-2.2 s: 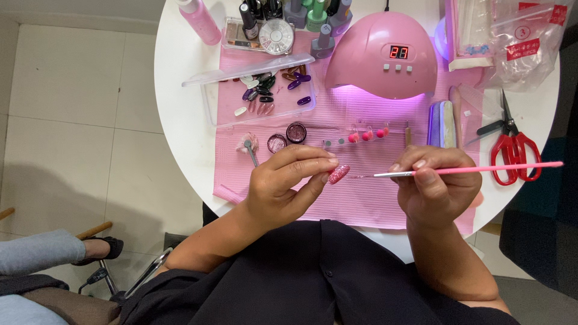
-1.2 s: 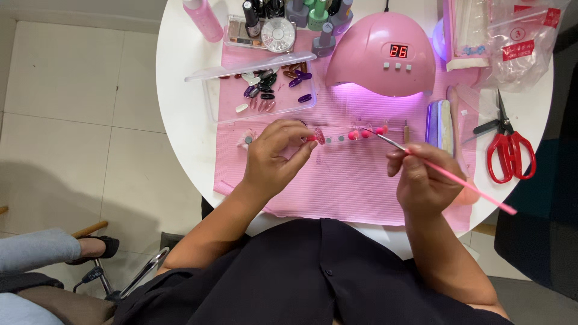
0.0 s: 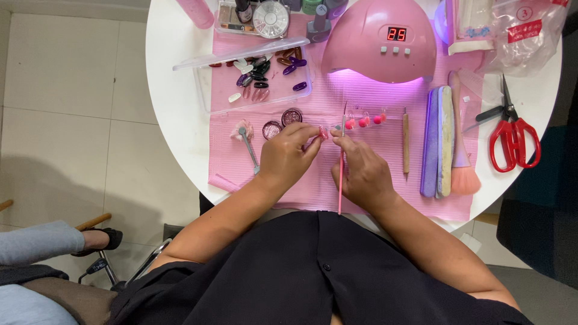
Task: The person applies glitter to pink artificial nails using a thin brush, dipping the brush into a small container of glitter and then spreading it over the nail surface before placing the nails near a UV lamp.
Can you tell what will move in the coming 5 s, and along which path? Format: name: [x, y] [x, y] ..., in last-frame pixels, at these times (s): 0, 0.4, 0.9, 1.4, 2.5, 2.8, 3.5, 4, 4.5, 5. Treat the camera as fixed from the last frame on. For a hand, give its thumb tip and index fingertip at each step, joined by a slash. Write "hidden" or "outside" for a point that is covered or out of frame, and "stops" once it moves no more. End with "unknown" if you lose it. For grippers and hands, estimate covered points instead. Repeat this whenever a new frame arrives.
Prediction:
thin pink nail brush: [341, 161] [341, 160] [340, 160] [346, 177] [312, 160] [309, 156] [319, 151] stops
glittery pink artificial nail on peg: [323, 134] [326, 132] [327, 130] [325, 127] [325, 127] [325, 127] [325, 127] [325, 127] [331, 105] [329, 105]
pink artificial nail on peg: [350, 123] [350, 123] [350, 123] [350, 123] [350, 123] [350, 123] [350, 123] [350, 123] [356, 111] [355, 111]
clear nail holder strip: [350, 126] [350, 126] [350, 126] [350, 126] [350, 126] [350, 126] [350, 126] [351, 128] [355, 114] [355, 115]
left hand: [318, 140]/[320, 134] [320, 138]/[322, 133] [321, 136]/[322, 131] [317, 142]/[317, 135] [290, 143]/[299, 140] [294, 148]/[302, 142] [293, 145]/[305, 137] [312, 155]/[319, 150] [324, 138]/[324, 135] [352, 133]/[347, 112]
right hand: [341, 159]/[333, 137] [341, 159]/[334, 138] [343, 161]/[336, 139] [334, 175]/[330, 161] [318, 164]/[299, 149] [317, 164]/[297, 151] [350, 161]/[341, 151] [379, 133]/[390, 113] [374, 125]/[387, 116] [373, 125]/[385, 115]

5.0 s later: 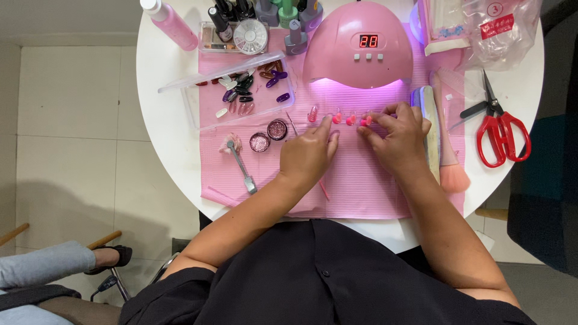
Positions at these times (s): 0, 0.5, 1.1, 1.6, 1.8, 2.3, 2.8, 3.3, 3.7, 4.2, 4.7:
thin pink nail brush: [309, 157] [309, 157] [309, 157] [310, 152] [312, 148] [306, 174] [321, 149] [319, 139] [313, 141] [319, 135] [335, 127]
pink artificial nail on peg: [337, 117] [340, 123] [304, 165] [239, 138] [237, 134] [241, 126] [249, 123] stops
left hand: [335, 139]/[330, 119] [338, 134]/[337, 123] [303, 170]/[306, 163] [239, 138]/[238, 136] [236, 137]/[236, 133] [244, 130]/[241, 123] [249, 127]/[248, 119] [252, 126]/[249, 118] [251, 126]/[250, 118] [248, 126]/[248, 118] [249, 128]/[244, 116]
right hand: [357, 129]/[368, 119] [358, 128]/[368, 119] [375, 138]/[385, 133] [307, 154]/[314, 156] [308, 151]/[311, 154] [282, 167]/[283, 163] [290, 144]/[288, 136] [288, 136]/[284, 132] [283, 135]/[280, 130] [290, 131]/[286, 127] [309, 126]/[301, 125]

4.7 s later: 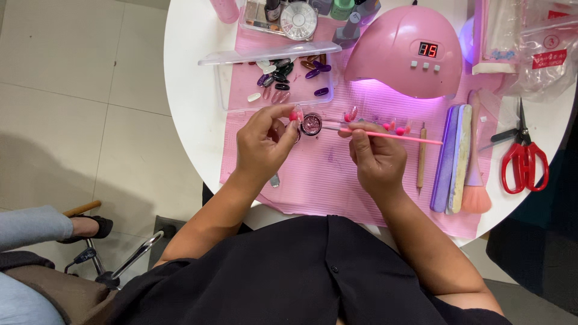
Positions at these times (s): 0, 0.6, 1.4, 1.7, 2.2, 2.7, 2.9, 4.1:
thin pink nail brush: [379, 135] [375, 137] [442, 132] [474, 163] [470, 183] [471, 183] [480, 189] [471, 185]
pink artificial nail on peg: [297, 115] [296, 115] [311, 122] [340, 143] [350, 162] stops
left hand: [295, 121]/[294, 109] [292, 121]/[295, 113] [308, 128]/[309, 119] [335, 150]/[340, 142] [341, 163]/[348, 155] stops
right hand: [360, 130]/[350, 127] [352, 131]/[346, 128] [444, 127]/[424, 125] [471, 161]/[454, 157] [454, 181]/[436, 176] [452, 178]/[435, 175] [462, 185]/[446, 182] [442, 176]/[431, 175]

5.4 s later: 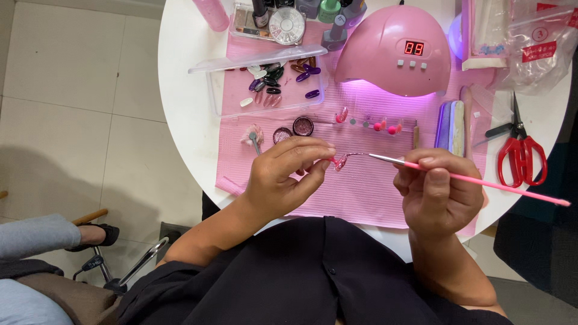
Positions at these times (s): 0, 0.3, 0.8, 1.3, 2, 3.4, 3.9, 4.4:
thin pink nail brush: [459, 177] [455, 188] [453, 188] [453, 188] [451, 185] [440, 199] [427, 213] [429, 219]
left hand: [326, 161]/[331, 153] [327, 161]/[332, 152] [328, 159]/[331, 152] [325, 159]/[329, 152] [332, 161]/[329, 154] [337, 163]/[333, 161] stops
right hand: [438, 167]/[425, 166] [432, 183]/[423, 178] [427, 184]/[415, 179] [428, 184]/[416, 181] [429, 179]/[416, 176] [420, 192]/[407, 188] [403, 206]/[399, 196] [406, 211]/[400, 202]

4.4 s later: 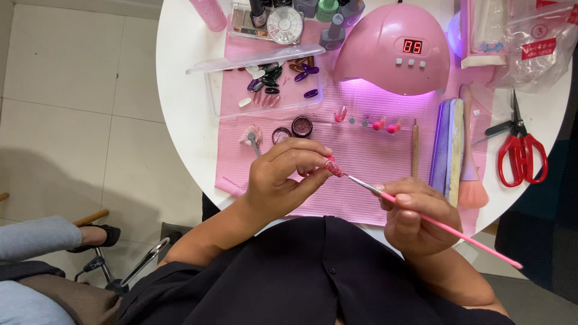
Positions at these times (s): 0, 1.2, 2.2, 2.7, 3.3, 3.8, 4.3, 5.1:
thin pink nail brush: [427, 218] [429, 220] [437, 221] [436, 224] [425, 221] [447, 211] [442, 208] [435, 200]
right hand: [404, 211]/[399, 201] [411, 215]/[405, 206] [425, 220]/[414, 208] [424, 223]/[414, 211] [408, 213]/[399, 203] [430, 208]/[428, 197] [427, 206]/[423, 199] [417, 201]/[415, 197]

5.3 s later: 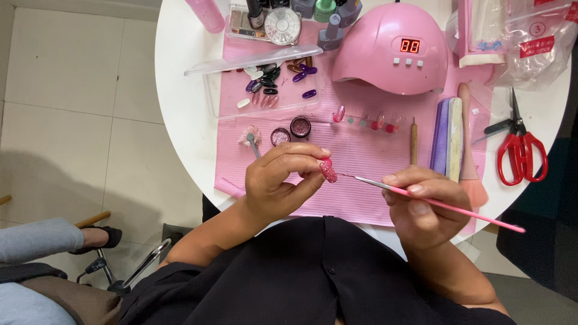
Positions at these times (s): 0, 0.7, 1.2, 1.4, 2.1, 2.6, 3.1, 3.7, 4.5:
thin pink nail brush: [430, 200] [420, 200] [319, 164] [316, 163] [314, 154] stops
pink artificial nail on peg: [328, 171] [310, 154] [263, 116] [264, 115] [276, 122] [307, 138] [360, 155] [368, 150] [366, 154]
pink artificial nail on peg: [377, 124] [377, 124] [377, 124] [377, 124] [377, 124] [377, 124] [381, 125] [385, 129] [402, 140]
pink artificial nail on peg: [391, 126] [391, 126] [391, 126] [391, 126] [391, 126] [391, 126] [396, 128] [392, 135] [380, 154]
left hand: [327, 165]/[325, 168] [315, 156]/[308, 155] [268, 120]/[262, 116] [268, 121]/[260, 115] [278, 127]/[274, 122] [311, 144]/[306, 136] [359, 162]/[361, 153] stops
right hand: [413, 203]/[412, 196] [399, 194]/[402, 192] [323, 160]/[311, 157] [322, 166]/[309, 157] [334, 159]/[322, 147] [387, 141]/[406, 115] [390, 132]/[402, 116] [386, 139]/[398, 122] [398, 163]/[392, 147]

